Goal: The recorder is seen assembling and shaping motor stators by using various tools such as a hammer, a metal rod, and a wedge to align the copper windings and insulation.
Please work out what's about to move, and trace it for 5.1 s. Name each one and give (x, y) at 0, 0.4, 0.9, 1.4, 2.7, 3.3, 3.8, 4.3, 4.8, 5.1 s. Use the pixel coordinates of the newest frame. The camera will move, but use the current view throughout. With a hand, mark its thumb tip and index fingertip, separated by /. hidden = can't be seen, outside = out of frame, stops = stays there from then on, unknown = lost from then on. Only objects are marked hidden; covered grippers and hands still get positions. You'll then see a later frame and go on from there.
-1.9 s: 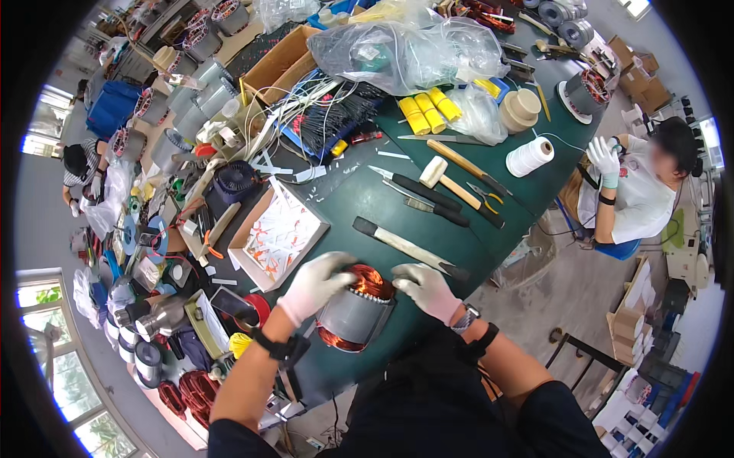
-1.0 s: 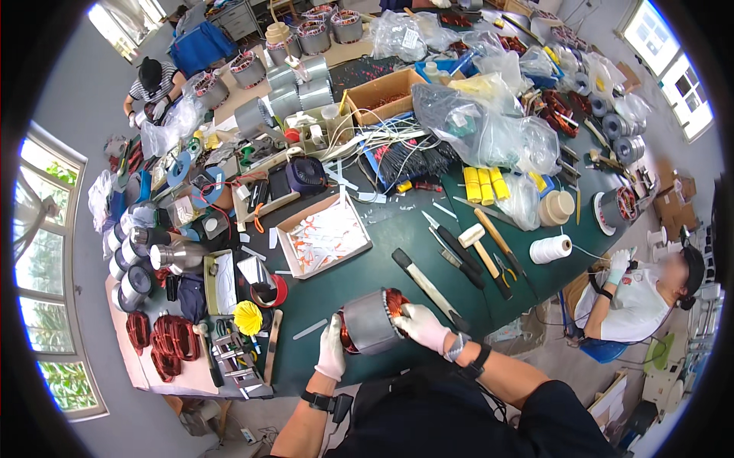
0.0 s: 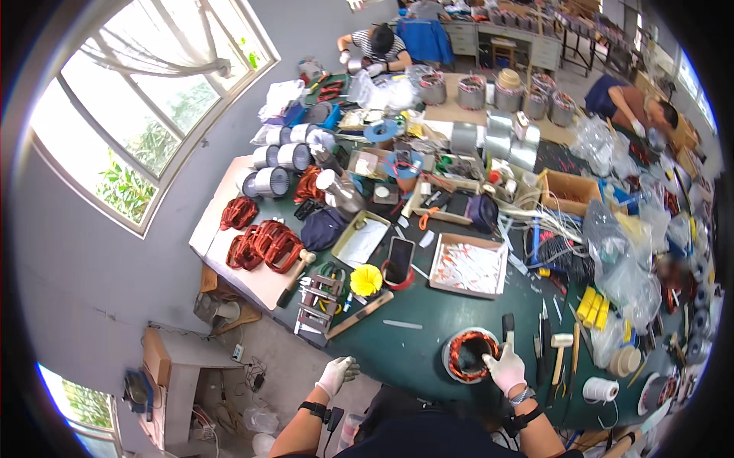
grey motor stator with copper windings: (471, 355) (482, 360) (491, 368) (494, 372) (477, 360) (477, 355) (474, 362) (485, 376) (490, 382) (490, 385)
dark navy cloth pad: (323, 228) (323, 228) (324, 224) (318, 223) (321, 244) (316, 230) (403, 342) (426, 338) (437, 342) (467, 338)
left hand: (350, 358)/(355, 360) (320, 269)/(325, 268) (333, 241)/(329, 236) (337, 242)/(333, 231) (311, 240)/(313, 234) (291, 252)/(294, 241) (388, 326)/(390, 311) (406, 339)/(407, 319) (416, 343)/(411, 317) (424, 348)/(414, 327)
right hand: (486, 357)/(500, 348) (503, 364)/(515, 355) (513, 372)/(523, 366) (517, 377)/(526, 370) (497, 364)/(507, 366) (491, 362)/(502, 361) (495, 370)/(504, 372) (500, 390)/(510, 388) (509, 394)/(519, 390) (509, 398)/(519, 394)

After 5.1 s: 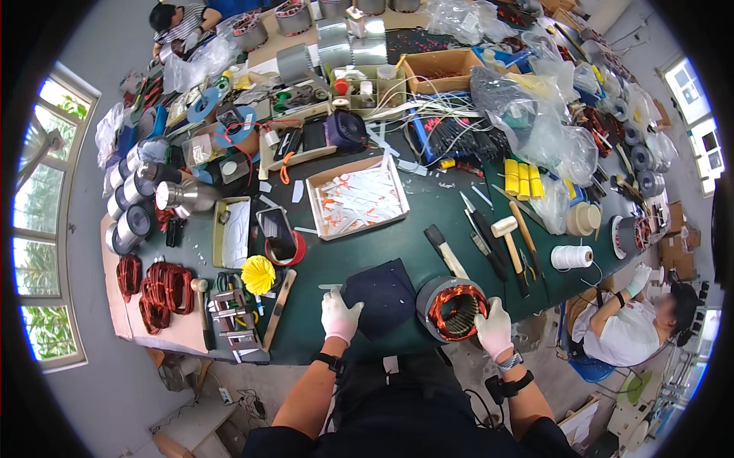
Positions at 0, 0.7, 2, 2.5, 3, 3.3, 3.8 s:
grey motor stator with copper windings: (452, 309) (475, 320) (407, 306) stops
flat pale bar with black taped ends: (453, 261) (453, 261) (453, 261) (462, 263) (445, 277) (437, 292) (451, 277)
thin translucent insulation strip: (331, 286) (347, 280) (328, 281) stops
left hand: (360, 305)/(337, 290) (338, 298)/(333, 291) (392, 298)/(380, 288) (383, 302)/(379, 283) (434, 333)/(428, 325) (424, 335)/(413, 332) (416, 330)/(402, 330)
right hand: (480, 314)/(487, 304) (499, 328)/(507, 317) (429, 308)/(441, 296) (477, 293)/(485, 280) (457, 334)/(471, 316) (450, 337)/(461, 329) (466, 334)/(477, 321)

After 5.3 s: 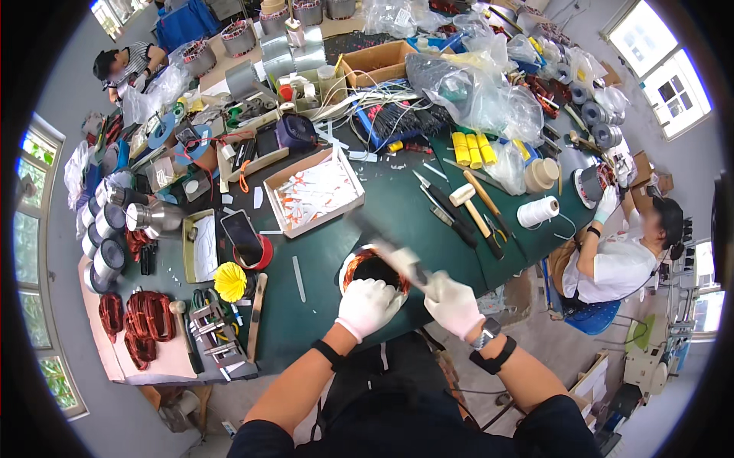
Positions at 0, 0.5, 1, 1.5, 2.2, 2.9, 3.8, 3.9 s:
flat pale bar with black taped ends: (397, 256) (395, 246) (386, 288) (409, 270) (445, 250) stops
wooden mallet with dark grip: (186, 334) (186, 334) (186, 334) (186, 334) (186, 334) (186, 334) (185, 337) (218, 316)
left hand: (397, 298)/(384, 301) (288, 313)/(289, 306) (282, 322)/(281, 315) (299, 311)/(297, 301) (347, 278)/(339, 267) (355, 284)/(339, 279) (206, 350)/(203, 350) (263, 338)/(258, 333)
right hand: (427, 295)/(436, 284) (430, 292)/(439, 282) (431, 317)/(436, 306) (438, 309)/(447, 299) (455, 281)/(460, 274) (487, 243)/(487, 230) (431, 308)/(427, 290) (347, 347)/(344, 313)

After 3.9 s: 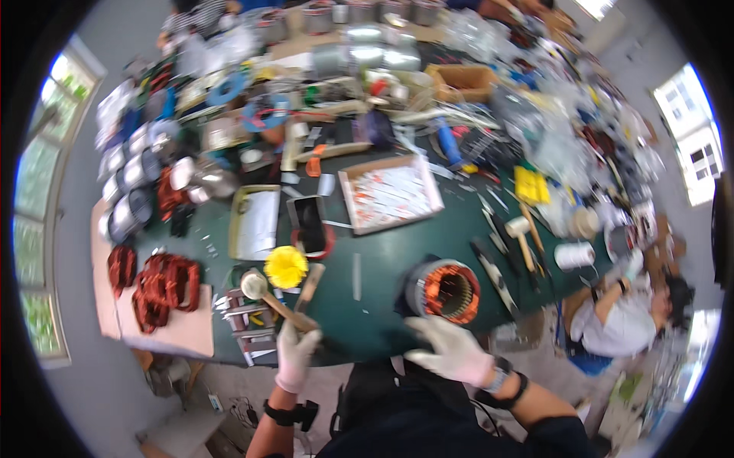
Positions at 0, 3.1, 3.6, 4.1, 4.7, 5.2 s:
grey motor stator with copper windings: (443, 292) (443, 302) (431, 303) (437, 298) (429, 299) (428, 296)
wooden mallet with dark grip: (279, 306) (480, 336) (537, 246) (490, 319) (524, 281) (494, 325)
left hand: (316, 334)/(309, 326) (429, 285)/(432, 267) (416, 288)/(422, 269) (416, 286)/(423, 269) (410, 282)/(415, 268) (413, 301)/(403, 282)
right hand: (415, 354)/(416, 321) (491, 367)/(500, 356) (534, 307)/(539, 301) (507, 345)/(518, 335) (508, 338)/(518, 331) (499, 356)/(508, 349)

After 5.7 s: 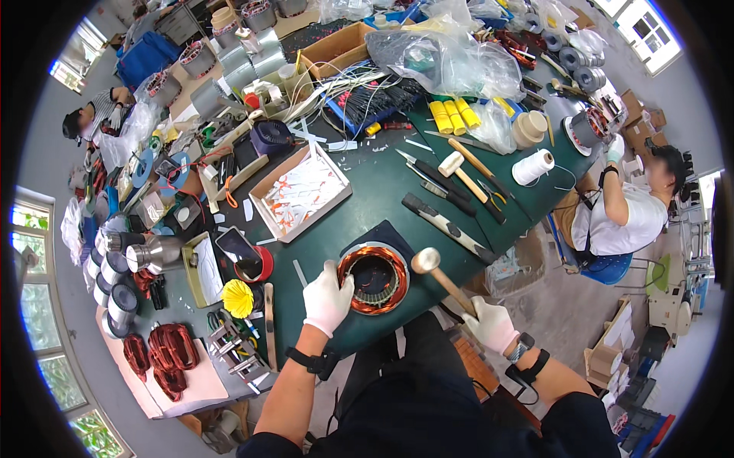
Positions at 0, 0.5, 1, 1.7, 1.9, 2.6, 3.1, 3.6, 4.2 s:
wooden mallet with dark grip: (450, 285) (443, 238) (464, 221) stops
beige stepped round forming block: (530, 128) (530, 128) (530, 128) (530, 128) (530, 128) (526, 133) (531, 128) (470, 233) (373, 287)
left hand: (350, 278)/(337, 272) (355, 275)/(340, 268) (353, 289)/(335, 285) (365, 262)/(364, 248) (360, 266)/(356, 250) (355, 286)/(335, 282) (360, 296)/(340, 297) (346, 309)/(339, 306) (330, 331)/(326, 326)
right hand: (462, 318)/(473, 309) (452, 274)/(463, 274) (413, 269)/(422, 248) (377, 259)/(376, 246) (370, 264)/(370, 247) (520, 130)/(523, 119) (533, 135)/(530, 118) (491, 252)/(482, 207) (397, 301)/(379, 283)

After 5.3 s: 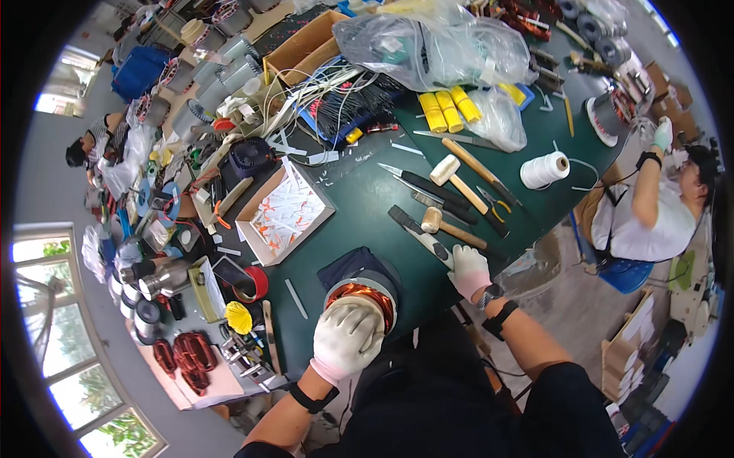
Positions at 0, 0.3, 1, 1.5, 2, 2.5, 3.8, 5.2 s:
flat pale bar with black taped ends: (431, 242) (390, 256) (389, 285) (413, 269) (396, 277) (381, 279) (378, 276) (378, 294)
beige stepped round forming block: (353, 319) (356, 319) (364, 319) (366, 314) (358, 312) (348, 306) (315, 327) (279, 349)
left hand: (376, 335)/(375, 320) (371, 336)/(371, 321) (375, 334)/(369, 312) (374, 327)/(373, 307) (367, 325)/(371, 303) (357, 318)/(362, 298) (322, 351)/(297, 317) (309, 324)/(302, 307)
right hand: (451, 275)/(456, 257) (421, 297)/(422, 278) (409, 328)/(419, 315) (409, 325)/(422, 315) (403, 325)/(412, 317) (395, 322)/(404, 312) (398, 328)/(411, 314) (420, 322)/(424, 313)

